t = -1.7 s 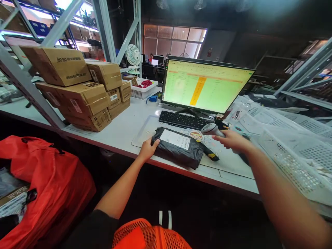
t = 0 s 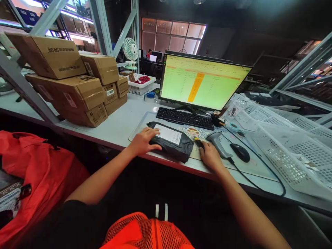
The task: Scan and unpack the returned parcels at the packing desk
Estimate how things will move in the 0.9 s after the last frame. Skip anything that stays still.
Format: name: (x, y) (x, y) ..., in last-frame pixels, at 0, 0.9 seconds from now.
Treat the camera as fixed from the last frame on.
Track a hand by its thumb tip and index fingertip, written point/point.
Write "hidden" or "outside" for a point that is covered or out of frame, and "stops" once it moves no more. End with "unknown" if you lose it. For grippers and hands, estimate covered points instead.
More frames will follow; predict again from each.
black plastic parcel with white label: (170, 140) (157, 123)
black and yellow utility knife: (199, 144) (167, 148)
left hand: (159, 143)/(158, 134) (142, 126)/(140, 136)
right hand: (201, 147)/(201, 141) (171, 148)/(163, 141)

